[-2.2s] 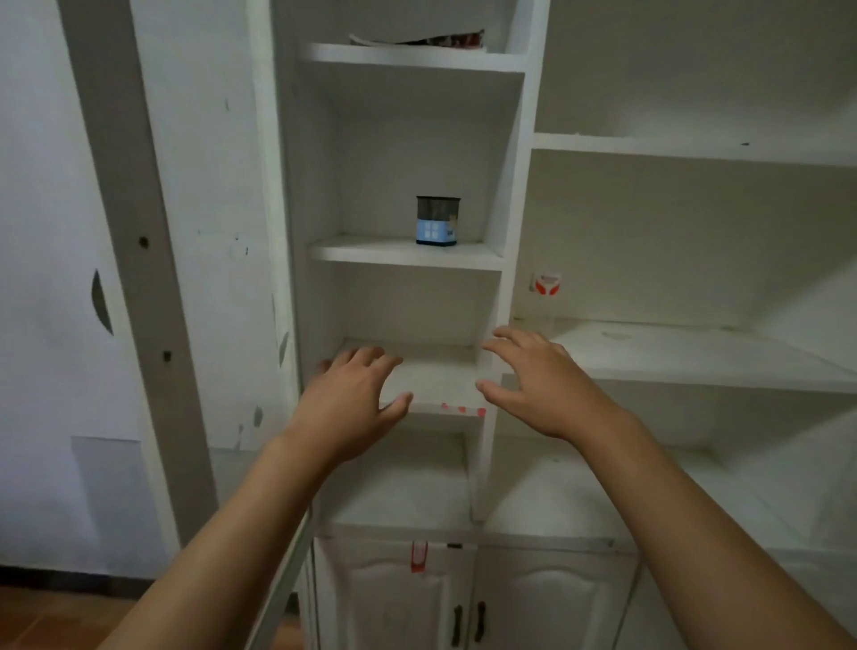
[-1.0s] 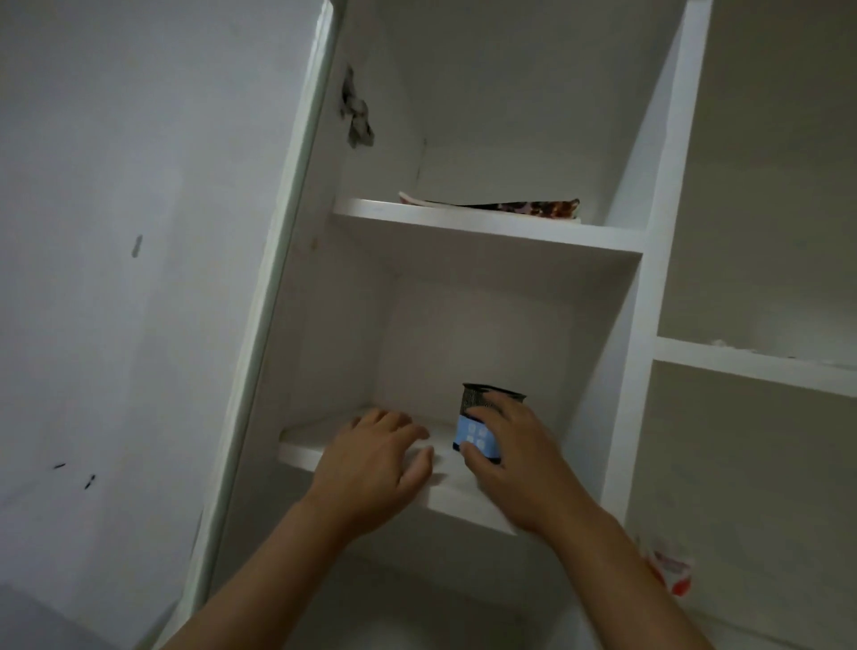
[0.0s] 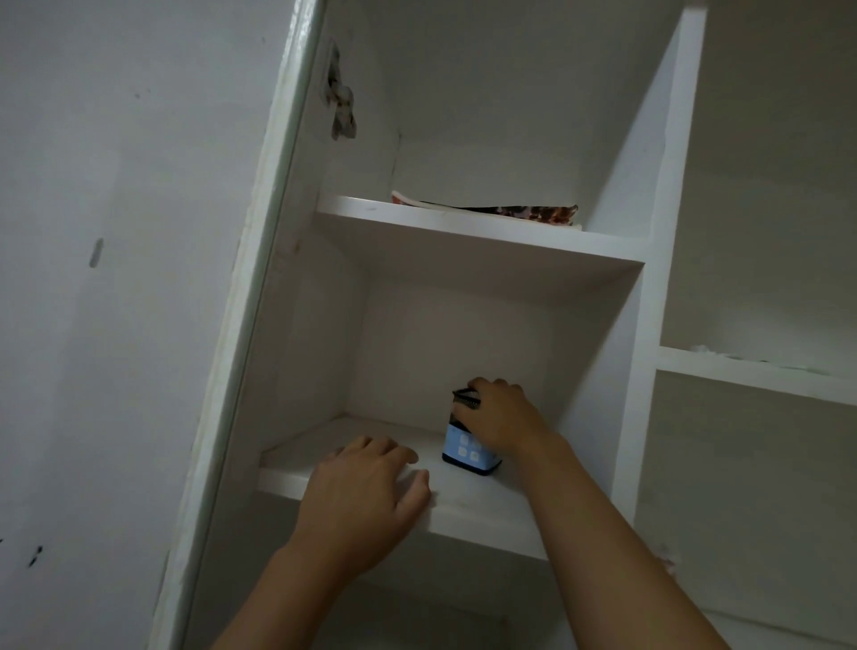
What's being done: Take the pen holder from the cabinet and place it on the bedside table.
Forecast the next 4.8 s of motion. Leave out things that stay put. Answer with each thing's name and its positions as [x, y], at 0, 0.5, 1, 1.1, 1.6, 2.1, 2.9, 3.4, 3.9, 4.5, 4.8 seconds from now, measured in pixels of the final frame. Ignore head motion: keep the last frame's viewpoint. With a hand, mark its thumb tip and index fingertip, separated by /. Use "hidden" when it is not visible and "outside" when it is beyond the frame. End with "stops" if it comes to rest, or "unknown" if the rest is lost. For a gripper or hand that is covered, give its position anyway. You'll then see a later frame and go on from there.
black mesh pen holder with blue label: [473, 436] [469, 427] [500, 452] [509, 464] outside hidden hidden hidden hidden hidden hidden
left hand: [426, 465]/[418, 450] [421, 466]/[413, 456] [433, 485]/[426, 467] [435, 513]/[429, 486] outside unknown
right hand: [458, 404]/[470, 396] [462, 410]/[476, 371] [492, 433]/[504, 371] [497, 442]/[511, 375] outside/[570, 559] unknown

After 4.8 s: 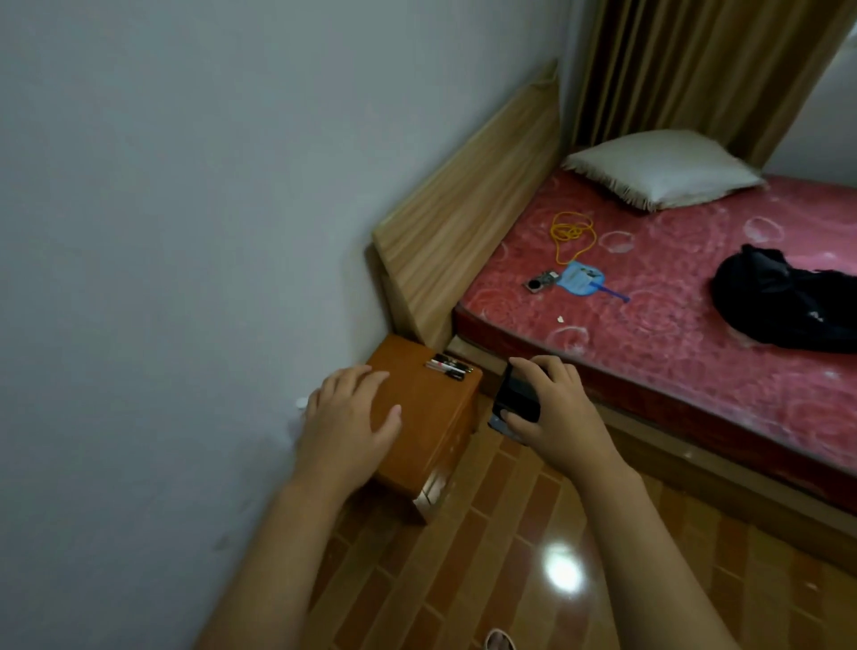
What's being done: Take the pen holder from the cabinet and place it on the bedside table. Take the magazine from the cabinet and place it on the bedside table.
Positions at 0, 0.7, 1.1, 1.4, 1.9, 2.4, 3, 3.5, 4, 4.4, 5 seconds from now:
black mesh pen holder with blue label: [516, 399] [406, 317] [405, 320] [408, 328] [405, 336] [410, 340] [411, 336] [414, 338] [414, 338] hidden hidden
left hand: [395, 404]/[383, 375] [322, 307]/[325, 299] [348, 317]/[351, 311] [369, 324]/[371, 320] [381, 339]/[381, 332] [381, 334]/[383, 330] [385, 335]/[385, 327] [387, 315]/[389, 306] [386, 281]/[392, 274] [437, 272]/[454, 257] [621, 394]/[651, 361]
right hand: [506, 411]/[514, 356] [395, 327]/[406, 293] [396, 328]/[404, 302] [402, 335]/[409, 313] [401, 344]/[408, 321] [407, 349]/[413, 325] [405, 346]/[416, 319] [421, 328]/[431, 302] [443, 325]/[466, 289] [491, 347]/[541, 313] [727, 565]/outside

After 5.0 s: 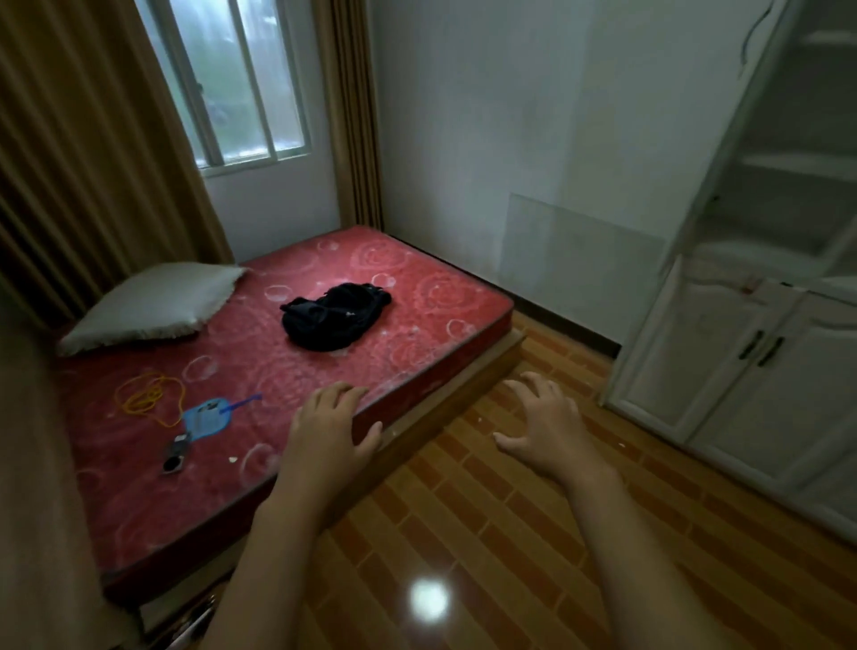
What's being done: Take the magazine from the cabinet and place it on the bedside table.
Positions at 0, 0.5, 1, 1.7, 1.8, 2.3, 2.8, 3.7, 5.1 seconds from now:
left hand: [377, 424]/[363, 394] [615, 346]/[588, 317] [729, 313]/[706, 293] [746, 239]/[739, 228] [752, 234]/[745, 224] [801, 198]/[791, 190] outside/[854, 112] outside outside
right hand: [488, 432]/[507, 376] [701, 374]/[716, 336] [800, 350]/[816, 330] [793, 259]/[815, 251] [797, 254]/[818, 244] [841, 204]/[848, 200] outside outside outside

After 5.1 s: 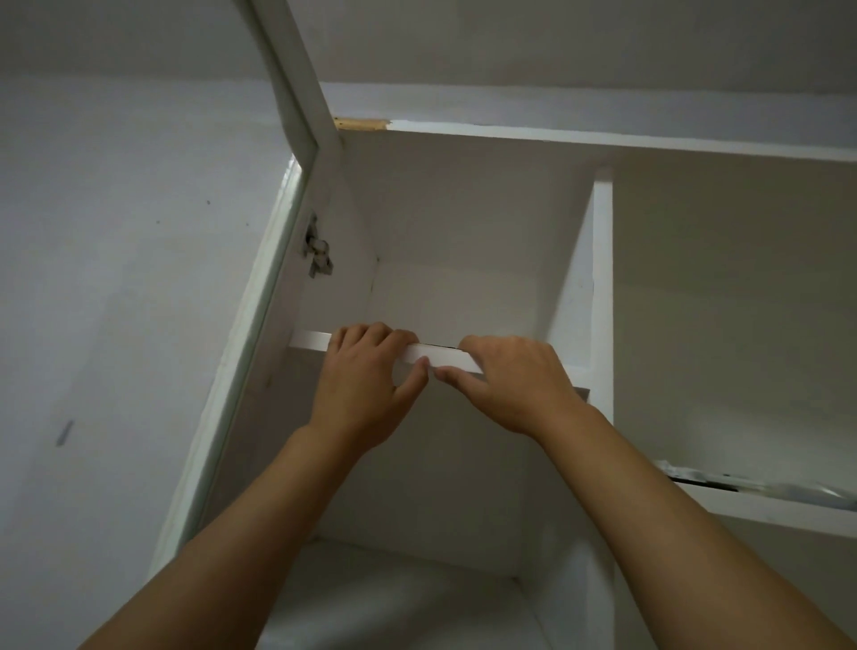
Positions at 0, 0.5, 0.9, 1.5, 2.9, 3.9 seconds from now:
magazine with red Chinese title: hidden [438, 344] [435, 327] [458, 338] [434, 312] [433, 437]
left hand: [421, 357]/[413, 344] [416, 348]/[414, 341] [410, 357]/[407, 355] [396, 326]/[388, 361] [403, 359]/[378, 331] [406, 504]/[382, 448]
right hand: [439, 362]/[467, 366] [460, 343]/[476, 372] [465, 342]/[467, 346] [475, 342]/[470, 352] [450, 353]/[497, 309] [479, 517]/[521, 425]

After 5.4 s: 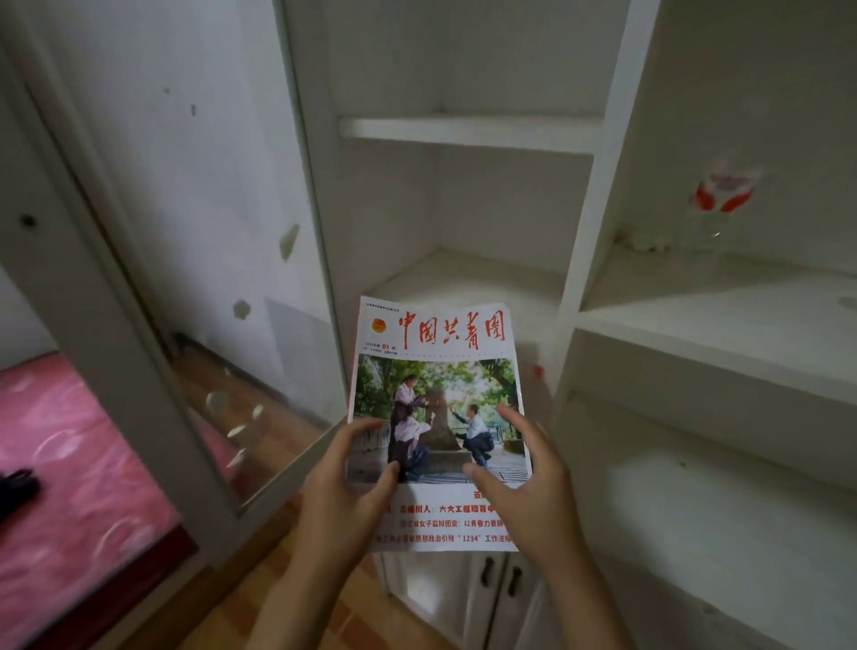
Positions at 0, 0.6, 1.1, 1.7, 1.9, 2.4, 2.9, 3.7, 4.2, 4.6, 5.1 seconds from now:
magazine with red Chinese title: [437, 422] [222, 624] outside hidden hidden hidden hidden hidden hidden hidden hidden
left hand: [395, 468]/[386, 426] outside unknown
right hand: [469, 470]/[492, 412] outside/[286, 568] outside unknown

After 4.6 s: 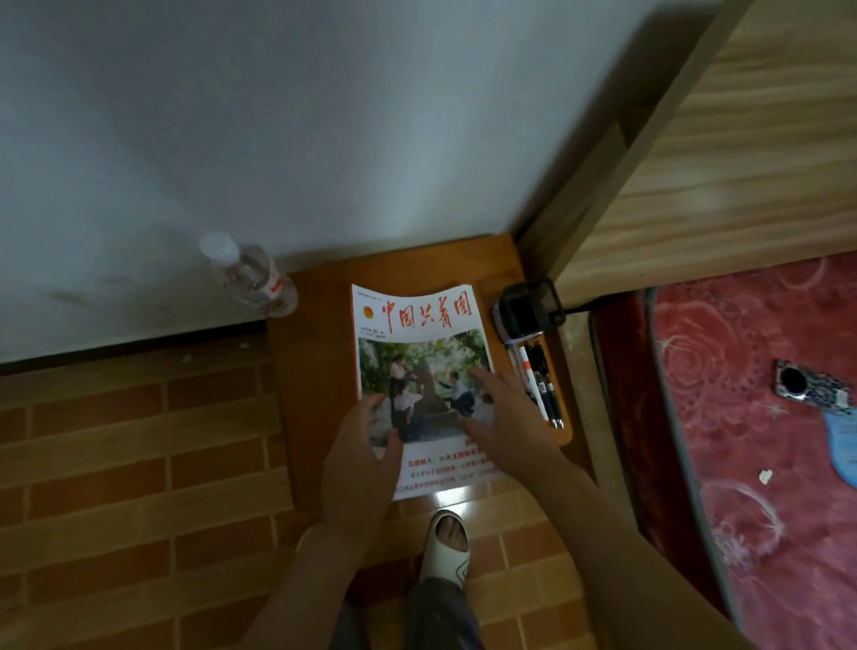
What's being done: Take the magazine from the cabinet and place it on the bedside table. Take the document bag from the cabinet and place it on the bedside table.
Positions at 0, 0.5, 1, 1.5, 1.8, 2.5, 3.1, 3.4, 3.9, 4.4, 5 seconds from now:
magazine with red Chinese title: [424, 389] [421, 365] [436, 370] [442, 371] [444, 373] [429, 410] [429, 410] hidden hidden hidden hidden
left hand: [398, 430]/[385, 398] [406, 440]/[401, 400] [425, 446]/[425, 409] [433, 449]/[433, 410] [429, 442]/[425, 396] [159, 545]/[88, 423] unknown
right hand: [459, 413]/[471, 368] [447, 430]/[446, 381] [457, 437]/[459, 390] [464, 439]/[465, 391] [467, 436]/[468, 385] [367, 482]/[358, 347] unknown

